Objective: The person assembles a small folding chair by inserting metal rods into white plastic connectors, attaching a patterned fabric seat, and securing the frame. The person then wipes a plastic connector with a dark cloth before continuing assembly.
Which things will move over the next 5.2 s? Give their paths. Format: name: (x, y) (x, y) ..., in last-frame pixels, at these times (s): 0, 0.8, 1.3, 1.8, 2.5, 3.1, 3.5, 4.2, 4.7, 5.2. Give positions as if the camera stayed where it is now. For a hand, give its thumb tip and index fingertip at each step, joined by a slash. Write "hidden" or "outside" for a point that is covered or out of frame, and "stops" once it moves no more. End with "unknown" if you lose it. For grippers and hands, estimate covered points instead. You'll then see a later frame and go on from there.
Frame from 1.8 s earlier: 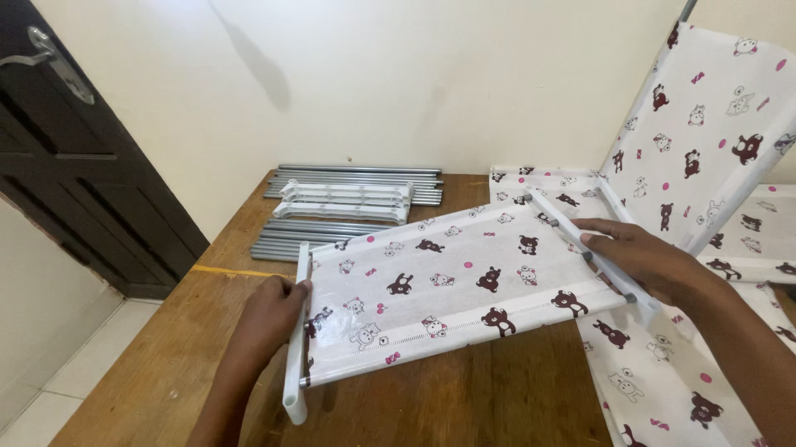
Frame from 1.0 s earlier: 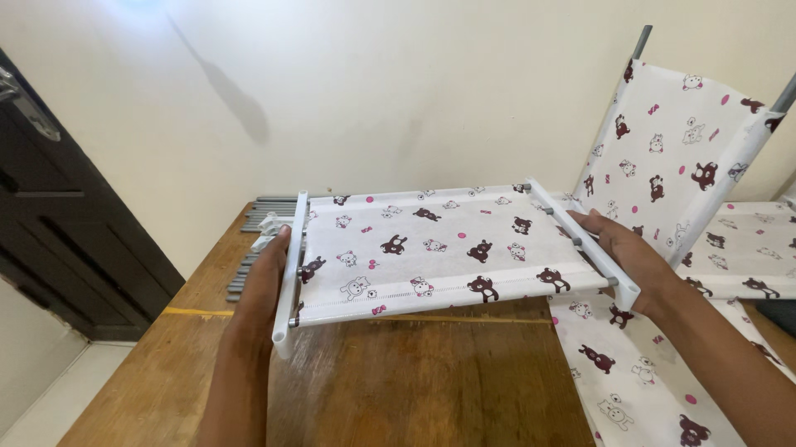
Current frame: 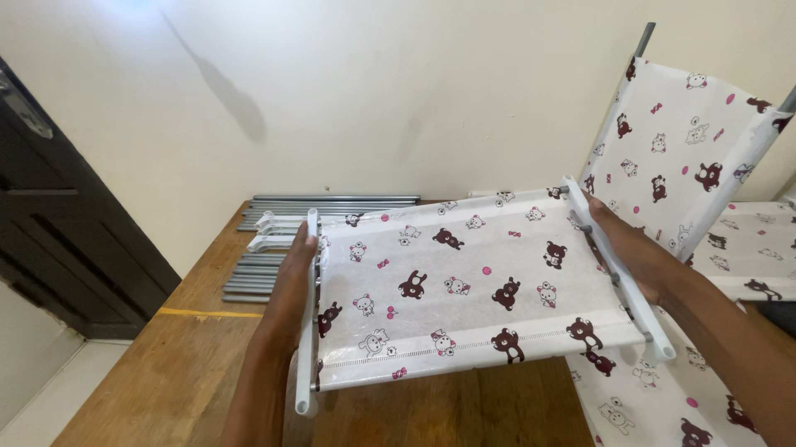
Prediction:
bear-print fabric panel with white plastic connectors: (454, 283) (468, 305) (459, 304) (447, 305) (447, 312) (427, 315) stops
gray metal rod: hidden hidden hidden hidden hidden hidden (269, 301) (207, 259) (324, 149) (490, 143)
left hand: (314, 239)/(303, 225) (339, 271)/(340, 253) (345, 258)/(348, 246) (332, 273)/(336, 259) (336, 268)/(336, 257) (298, 298)/(307, 272) (256, 302)/(258, 294) (198, 279)/(193, 293) (329, 241)/(330, 242) (347, 268)/(351, 264)
right hand: (591, 206)/(578, 203) (567, 256)/(576, 226) (486, 251)/(487, 233) (459, 244)/(463, 245) (457, 250)/(458, 249) (420, 249)/(416, 241) (298, 321)/(296, 320) (213, 258)/(222, 261) (323, 179)/(330, 169) (451, 205)/(455, 205)

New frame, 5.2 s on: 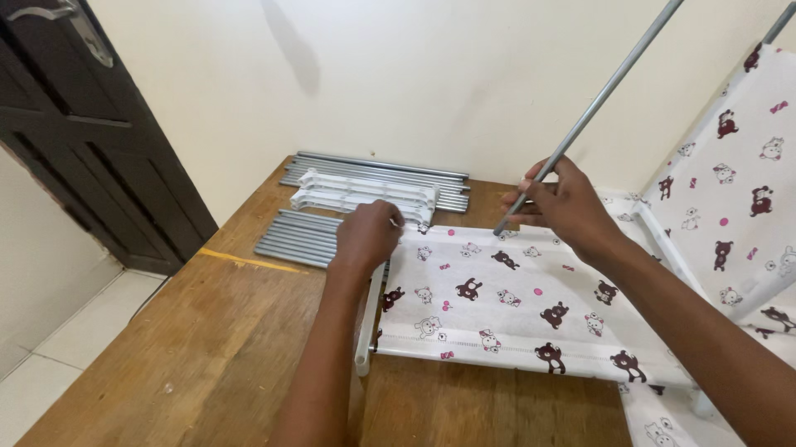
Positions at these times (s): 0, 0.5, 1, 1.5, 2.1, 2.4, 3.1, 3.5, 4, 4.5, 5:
gray metal rod: (587, 117) (433, 115) (407, 109) (387, 108) (381, 112) (380, 115) (385, 106) stops
gray metal rod: hidden hidden hidden hidden hidden hidden (296, 257) (259, 232) (381, 111) (717, 77) (746, 118)
left hand: (398, 230)/(402, 227) (382, 253)/(386, 235) (386, 254)/(389, 236) (386, 251)/(391, 234) (388, 248)/(384, 237) (381, 254)/(386, 237) (277, 264)/(282, 256) (237, 196)/(230, 197) (409, 197)/(411, 166) (624, 229)/(609, 226) (571, 261)/(551, 242)
right hand: (526, 180)/(529, 180) (393, 183)/(397, 186) (387, 183)/(393, 185) (379, 192)/(391, 188) (373, 190)/(379, 190) (371, 191)/(378, 192) (338, 264)/(340, 263) (282, 239)/(290, 235) (400, 152)/(393, 133) (636, 174)/(631, 167) (661, 192)/(664, 190)

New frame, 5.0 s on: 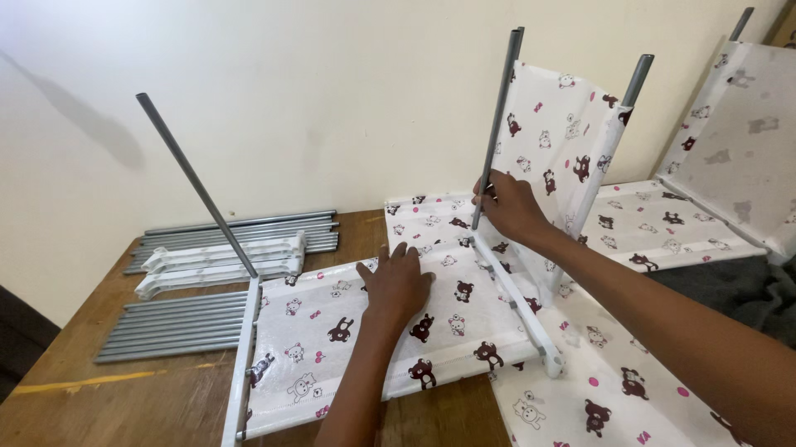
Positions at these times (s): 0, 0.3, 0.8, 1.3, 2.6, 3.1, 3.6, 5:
gray metal rod: (495, 130) (494, 130) (500, 131) (488, 132) (471, 173) stops
gray metal rod: hidden hidden hidden hidden hidden (176, 362) (79, 314) (608, 214)
left hand: (432, 277)/(412, 264) (429, 288)/(412, 270) (429, 287)/(410, 260) (431, 289)/(409, 255) (171, 286)/(168, 274) (82, 325)/(81, 317) (39, 283)/(37, 285) (523, 344)/(528, 327)
right hand: (478, 196)/(480, 193) (482, 193)/(480, 190) (481, 198)/(484, 195) (471, 202)/(484, 197) (257, 305)/(259, 298) (220, 346)/(220, 347) (95, 316)/(114, 311) (553, 311)/(566, 304)

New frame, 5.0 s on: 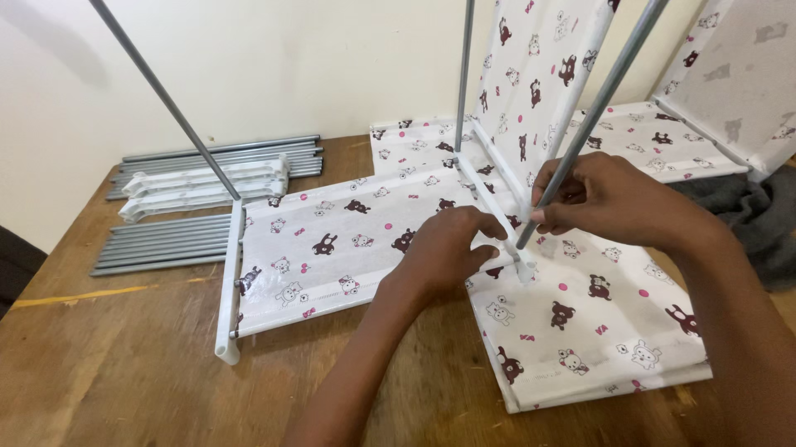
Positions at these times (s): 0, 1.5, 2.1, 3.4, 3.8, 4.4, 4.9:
gray metal rod: (592, 114) (587, 134) (592, 130) hidden hidden hidden hidden
gray metal rod: hidden hidden hidden (144, 281) (114, 271) (35, 192) (52, 238)
left hand: (496, 254)/(502, 238) (572, 176)/(564, 162) (580, 183)/(567, 168) (31, 243)/(38, 238) outside/(5, 242) (165, 275)/(174, 281) (171, 344)/(167, 341)
right hand: (526, 218)/(541, 213) (534, 237)/(544, 230) (533, 237)/(536, 223) (194, 260)/(194, 261) (141, 258)/(153, 259) (74, 194)/(63, 180) (118, 328)/(127, 313)

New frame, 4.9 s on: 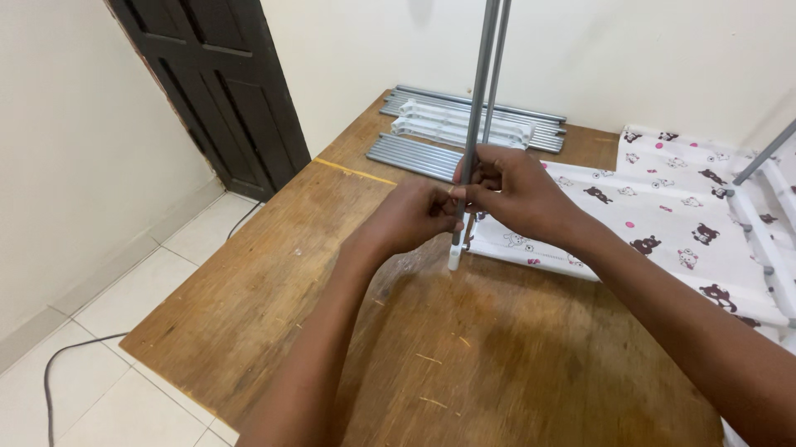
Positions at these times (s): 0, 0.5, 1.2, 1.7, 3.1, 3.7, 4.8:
gray metal rod: (475, 114) (476, 133) (472, 135) (452, 137) stops
left hand: (457, 225)/(451, 222) (452, 244)/(447, 239) (468, 177)/(466, 167) (492, 186)/(456, 135) outside outside outside
right hand: (454, 194)/(458, 188) (453, 211)/(457, 208) (453, 225)/(452, 216) (502, 195)/(491, 188) outside outside outside

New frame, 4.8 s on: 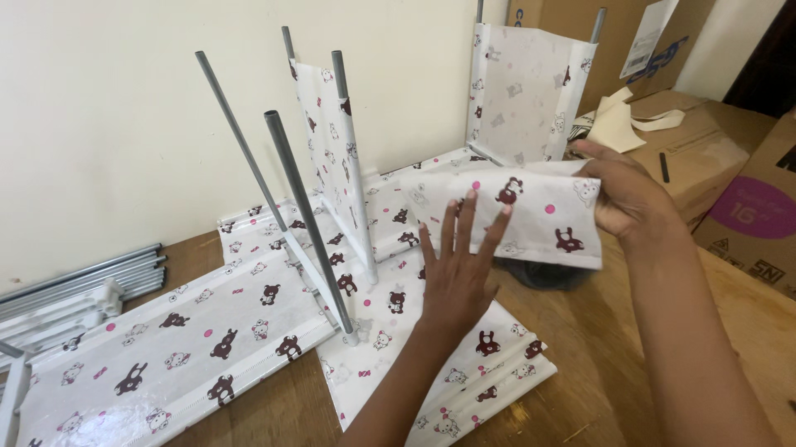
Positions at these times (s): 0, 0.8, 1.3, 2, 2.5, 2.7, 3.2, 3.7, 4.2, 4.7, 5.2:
bear-print fabric sheet: (510, 211) (452, 162) (430, 164) (235, 149) outside outside hidden hidden outside hidden hidden
left hand: (499, 289)/(509, 206) (383, 194)/(384, 186) (379, 229)/(357, 216) (109, 242)/(52, 224) outside unknown
right hand: (575, 171)/(569, 144) (511, 141)/(540, 114) (480, 184)/(479, 172) (427, 174)/(423, 133) (70, 153)/(60, 104) outside outside outside outside outside outside

